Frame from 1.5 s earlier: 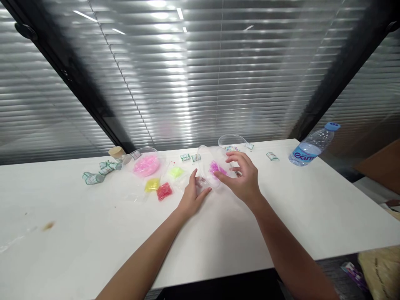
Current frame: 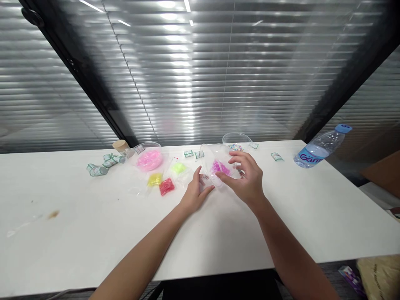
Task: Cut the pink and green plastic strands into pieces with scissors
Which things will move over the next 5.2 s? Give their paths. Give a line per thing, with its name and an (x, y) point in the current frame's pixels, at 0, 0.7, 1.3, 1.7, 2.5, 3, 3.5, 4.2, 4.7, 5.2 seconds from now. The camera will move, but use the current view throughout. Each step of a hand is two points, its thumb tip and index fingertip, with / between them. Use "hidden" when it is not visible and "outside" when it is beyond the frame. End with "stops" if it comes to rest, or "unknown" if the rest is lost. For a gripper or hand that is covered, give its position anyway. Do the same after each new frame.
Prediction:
left hand: (213, 186)/(201, 166) (213, 185)/(201, 166) (213, 186)/(210, 171) (213, 185)/(209, 171) (213, 186)/(209, 174) (213, 187)/(202, 172) stops

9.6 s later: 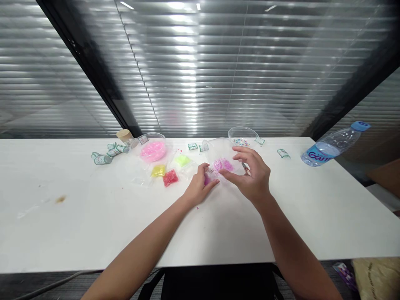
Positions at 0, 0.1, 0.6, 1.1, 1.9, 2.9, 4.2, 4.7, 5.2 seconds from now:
clear plastic bowl with purple pieces: (223, 159) (223, 159) (224, 159) (224, 159) (224, 159) (223, 160) (236, 162) (235, 166) (254, 186)
small clear bag of purple pieces: (209, 176) (209, 176) (210, 176) (210, 176) (209, 176) (210, 176) (204, 173) (203, 176) (199, 177)
left hand: (218, 180)/(209, 166) (218, 180)/(209, 166) (218, 180)/(209, 166) (218, 180)/(209, 166) (218, 180)/(209, 166) (218, 180)/(209, 166) (215, 174)/(203, 171) (211, 170)/(204, 170) (202, 163)/(198, 164)
right hand: (221, 169)/(233, 161) (221, 169)/(234, 161) (220, 170)/(233, 161) (220, 170)/(233, 161) (220, 170)/(233, 162) (222, 167)/(234, 159) (246, 162)/(254, 160) (251, 165)/(256, 165) (282, 186)/(277, 186)

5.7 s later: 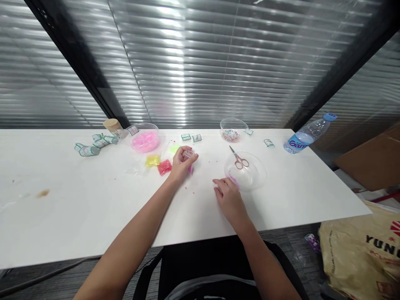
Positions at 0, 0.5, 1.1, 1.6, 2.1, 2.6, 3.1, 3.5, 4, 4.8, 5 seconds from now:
left hand: (197, 154)/(191, 150) (194, 152)/(188, 148) (194, 151)/(188, 148) (194, 151)/(189, 149) (194, 151)/(189, 149) (203, 164)/(198, 154) (202, 163)/(198, 154) (202, 162)/(196, 152) (200, 161)/(194, 151) stops
right hand: (217, 188)/(211, 182) (218, 183)/(215, 186) (218, 169)/(215, 172) (221, 162)/(216, 162) (219, 162)/(216, 164) (200, 153)/(198, 157) (196, 156)/(190, 156) (204, 157)/(196, 146) (195, 194)/(192, 197) (189, 189)/(188, 194) (189, 188)/(187, 194)

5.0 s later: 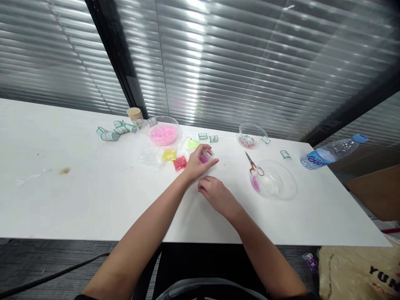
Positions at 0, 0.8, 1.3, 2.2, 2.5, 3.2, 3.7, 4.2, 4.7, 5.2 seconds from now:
small clear bag of purple pieces: (206, 157) (207, 159) (212, 164) (208, 157) stops
left hand: (217, 160)/(212, 151) (220, 165)/(214, 153) (224, 169)/(219, 159) (218, 161)/(211, 152) (218, 160)/(210, 150) (218, 160)/(210, 151) (220, 164)/(215, 155) stops
right hand: (202, 187)/(200, 193) (222, 174)/(218, 176) (218, 161)/(214, 163) (229, 156)/(224, 153) (226, 163)/(221, 160) (224, 156)/(221, 157) (218, 156)/(214, 158) (220, 153)/(220, 154) (217, 158)/(213, 159) (220, 153)/(217, 150)

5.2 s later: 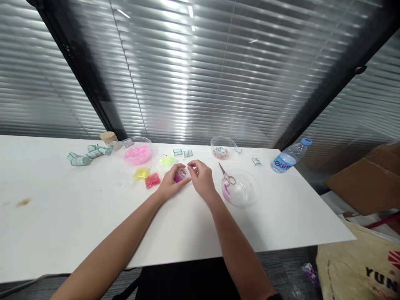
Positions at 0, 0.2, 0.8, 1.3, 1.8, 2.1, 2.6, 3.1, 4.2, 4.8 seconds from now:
clear plastic bowl with purple pieces: (241, 187) (241, 187) (241, 185) (219, 155) (210, 158) (208, 159) (207, 160) (203, 162) (202, 163) (201, 165)
small clear bag of purple pieces: (181, 174) (181, 174) (189, 175) (186, 175) (188, 177) (190, 178) (191, 179) stops
left hand: (190, 177)/(186, 168) (191, 178)/(187, 167) (194, 179)/(191, 168) (194, 178)/(189, 167) (198, 180)/(193, 169) (200, 182)/(195, 170) (202, 184)/(196, 171) stops
right hand: (191, 167)/(188, 165) (189, 171)/(183, 165) (259, 190)/(257, 195) (234, 151)/(233, 155) (221, 157)/(226, 157) (215, 161)/(221, 158) (210, 165)/(216, 153) (203, 169)/(207, 156) (199, 170)/(204, 159) (196, 172)/(201, 160)

